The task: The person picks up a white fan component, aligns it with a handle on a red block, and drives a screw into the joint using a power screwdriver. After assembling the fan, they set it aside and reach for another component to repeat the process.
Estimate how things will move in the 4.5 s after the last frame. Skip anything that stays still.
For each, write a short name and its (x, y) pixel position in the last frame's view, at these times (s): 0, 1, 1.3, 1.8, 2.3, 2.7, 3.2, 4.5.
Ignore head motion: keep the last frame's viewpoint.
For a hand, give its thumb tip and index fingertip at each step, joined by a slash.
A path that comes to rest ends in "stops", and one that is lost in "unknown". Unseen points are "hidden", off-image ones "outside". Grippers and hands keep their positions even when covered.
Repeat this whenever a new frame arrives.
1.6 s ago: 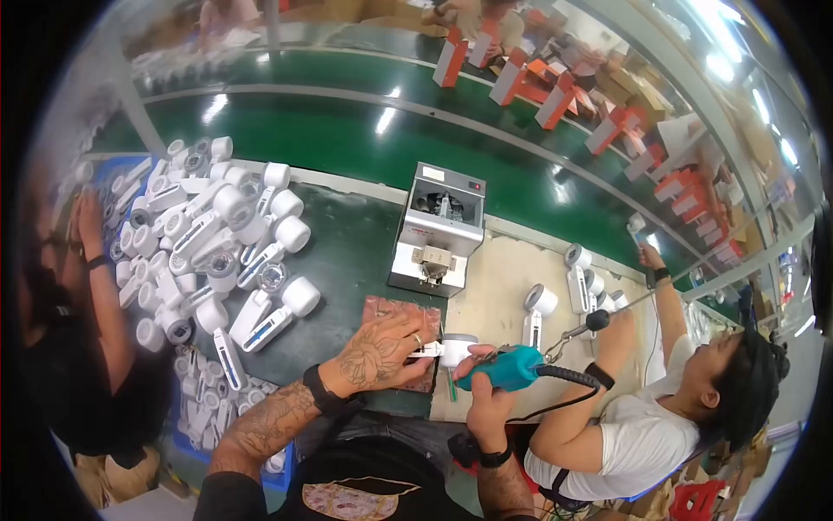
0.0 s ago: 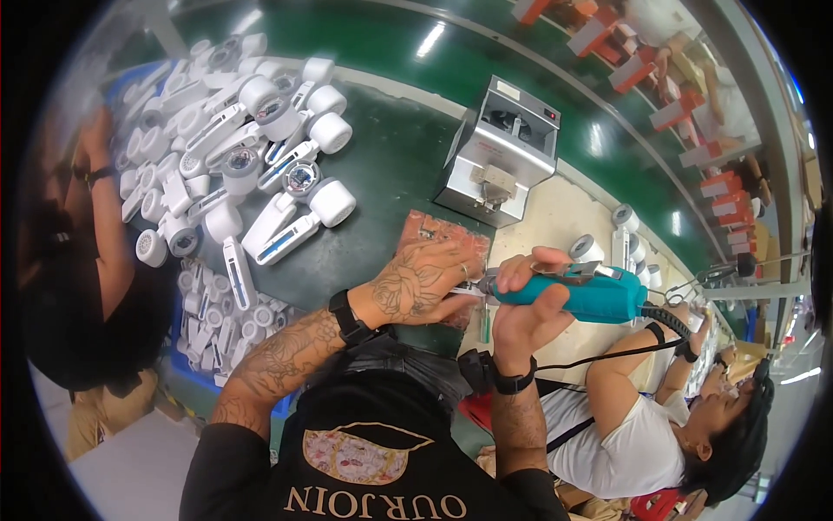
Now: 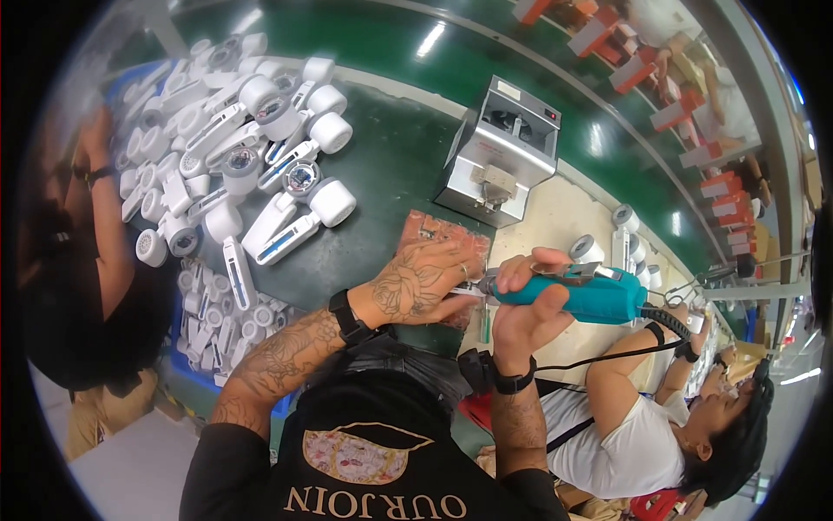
teal power screwdriver: (573, 293) (576, 286) (604, 227) (562, 167) (574, 246) (563, 248) (575, 165) (558, 282)
white handheld fan: (469, 292) (470, 289) (483, 280) (468, 275) stops
left hand: (470, 299)/(472, 271) (471, 299)/(470, 271) (473, 288)/(476, 256) (473, 292)/(479, 251) (471, 292)/(480, 248) (472, 291)/(481, 246) (470, 287)/(478, 254) (465, 292)/(479, 258)
right hand: (565, 298)/(538, 251) (565, 287)/(537, 243) (600, 217)/(568, 182) (535, 149)/(523, 154) (555, 234)/(537, 220) (537, 237)/(525, 234) (556, 145)/(538, 144) (532, 272)/(523, 269)

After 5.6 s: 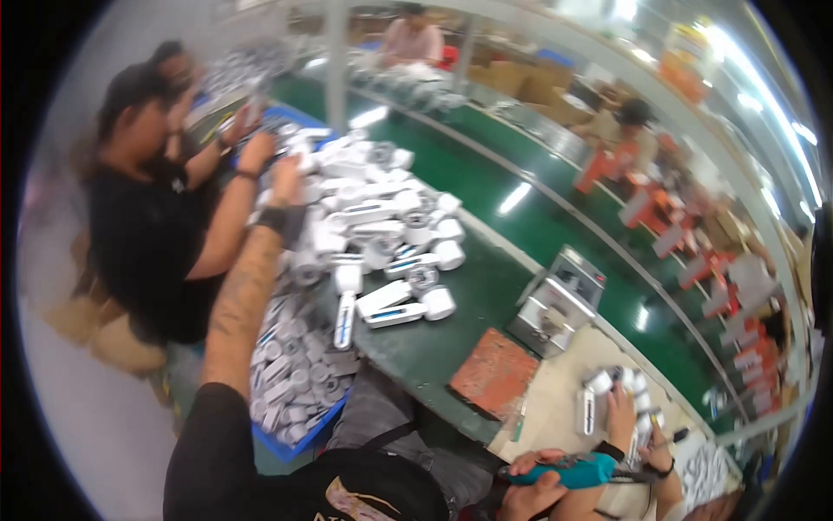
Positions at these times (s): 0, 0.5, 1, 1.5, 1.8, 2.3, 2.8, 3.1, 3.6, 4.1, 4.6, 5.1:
teal power screwdriver: (564, 473) (557, 446) (536, 400) (547, 418) (577, 426) (641, 428) (629, 430) (618, 420) (618, 438) (603, 443) (593, 426) (622, 356)
white handheld fan: (591, 397) (591, 397) (591, 397) (591, 397) (591, 397) (591, 397) (591, 397) (591, 397) (591, 397) (594, 367) (546, 379) (532, 368)
left hand: (297, 157)/(299, 156) (430, 310)/(437, 281) (439, 453)/(458, 428) (483, 491)/(481, 460) (517, 493)/(520, 458) (583, 393)/(579, 381) (538, 501)/(548, 472) (527, 494)/(537, 466) (571, 407)/(582, 378) (559, 395)/(574, 376) (517, 400)/(529, 384) (518, 394)/(528, 371)
right hand: (553, 477)/(544, 452) (538, 439)/(537, 426) (516, 385)/(516, 379) (524, 402)/(542, 398) (555, 416)/(571, 412) (626, 422)/(626, 411) (636, 429)/(626, 402) (612, 417)/(608, 395) (604, 428)/(608, 416) (584, 430)/(590, 420) (577, 416)/(587, 403) (636, 360)/(607, 341)

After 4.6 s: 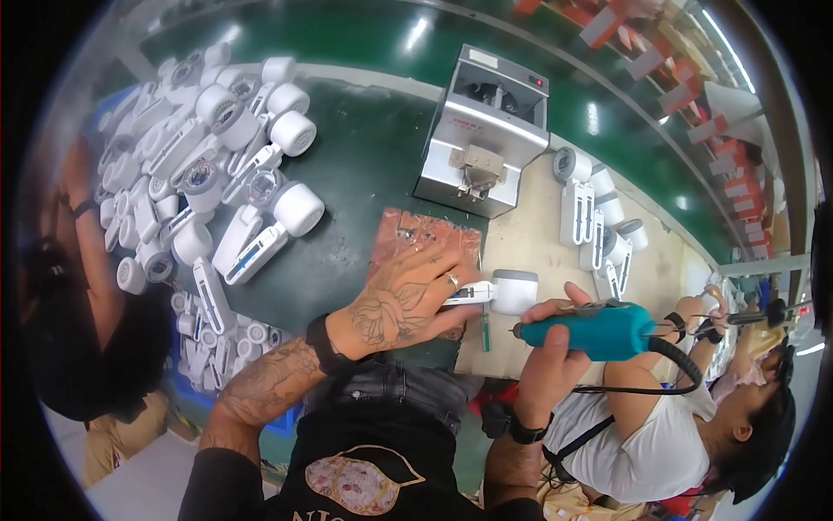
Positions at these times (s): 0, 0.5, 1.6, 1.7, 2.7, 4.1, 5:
teal power screwdriver: (588, 331) (626, 234) (578, 243) (577, 242) (559, 137) (617, 389) (587, 412)
white handheld fan: (488, 292) (471, 278) (470, 282) (470, 283) (460, 280) (441, 298) hidden
left hand: (464, 306)/(473, 279) (462, 296)/(466, 255) (459, 299)/(468, 258) (459, 299)/(468, 258) (457, 294)/(466, 254) (407, 305)/(412, 268) (520, 253)/(501, 243)
right hand: (561, 327)/(570, 286) (657, 248)/(585, 198) (570, 242)/(532, 209) (565, 241)/(529, 211) (528, 116)/(507, 132) (653, 419)/(610, 349) (553, 436)/(539, 373)

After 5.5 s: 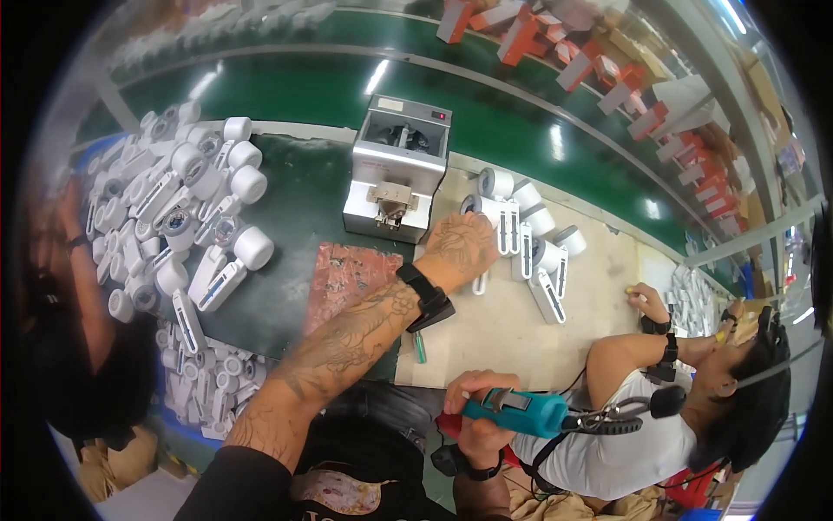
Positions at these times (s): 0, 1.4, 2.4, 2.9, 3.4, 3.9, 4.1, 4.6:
teal power screwdriver: (517, 410) (436, 163) (453, 252) (456, 174) (464, 225) (456, 271) (455, 276) (457, 262)
white handheld fan: (478, 234) (378, 299) (386, 295) (384, 288) (387, 291) (390, 290) (387, 292) (381, 286)
left hand: (494, 252)/(475, 229) (391, 316)/(395, 275) (388, 317)/(393, 277) (386, 308)/(391, 274) stops
right hand: (480, 434)/(471, 382) (411, 149)/(407, 159) (423, 246)/(423, 245) (424, 160)/(418, 165) (430, 208)/(418, 205) (430, 272)/(423, 250) (432, 275)/(424, 256) (426, 273)/(424, 266)

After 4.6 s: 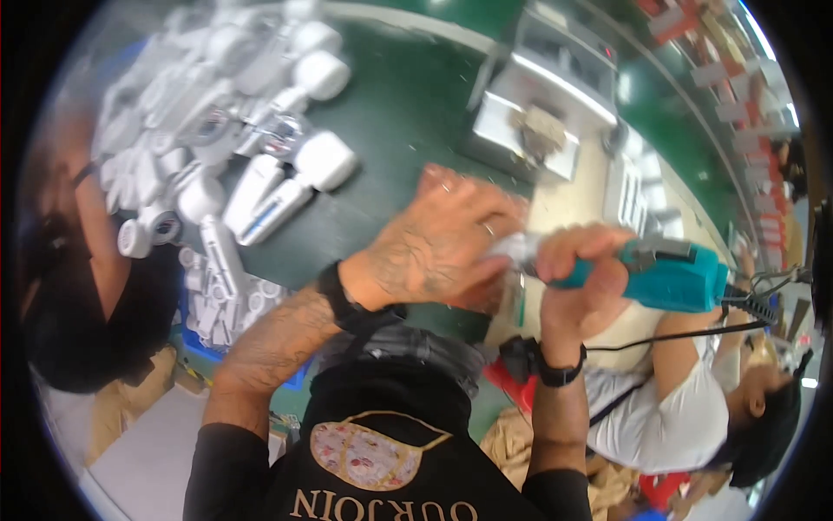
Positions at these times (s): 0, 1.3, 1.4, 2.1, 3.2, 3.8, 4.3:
teal power screwdriver: (640, 272) (614, 411) (615, 413) (624, 403) (646, 155) (641, 256) (644, 223)
white handheld fan: hidden (644, 185) (644, 185) (615, 276) (509, 260) (516, 261) (517, 259)
left hand: (499, 266)/(515, 226) (635, 226)/(621, 190) (642, 223)/(629, 186) (590, 286)/(600, 258) (507, 273)/(516, 231) stops
right hand: (614, 279)/(586, 251) (582, 433)/(576, 369) (580, 435)/(575, 372) (600, 423)/(598, 355) (631, 124)/(595, 128) (626, 242)/(596, 217) (626, 196)/(595, 182)

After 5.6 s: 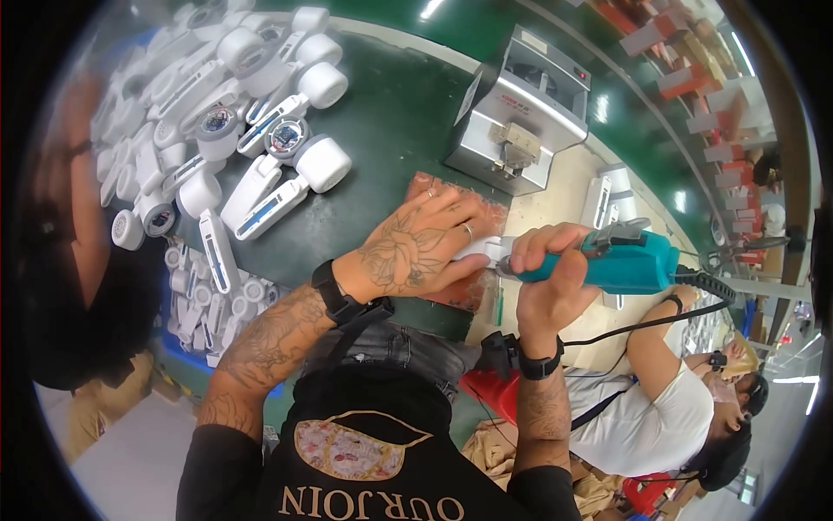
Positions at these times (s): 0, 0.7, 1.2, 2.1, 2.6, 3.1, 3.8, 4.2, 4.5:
teal power screwdriver: (601, 263) (572, 369) (583, 367) (611, 355) (652, 336) (609, 138) (613, 237) (604, 233) (602, 215)
white handheld fan: (489, 251) (211, 136) hidden hidden hidden hidden hidden hidden hidden
white handheld fan: hidden hidden hidden (615, 234) (513, 266) (481, 254) (489, 255) stops
left hand: (476, 262)/(485, 227) (203, 134)/(208, 114) (177, 46)/(186, 30) (590, 240)/(579, 224) (485, 266)/(489, 240) (484, 274)/(490, 234) stops
right hand: (578, 258)/(555, 242) (609, 402)/(576, 341) (544, 378)/(529, 337) (590, 347)/(585, 313) (657, 345)/(627, 281) (586, 109)/(556, 112) (599, 223)/(567, 196) (581, 220)/(558, 218) (580, 190)/(555, 192)

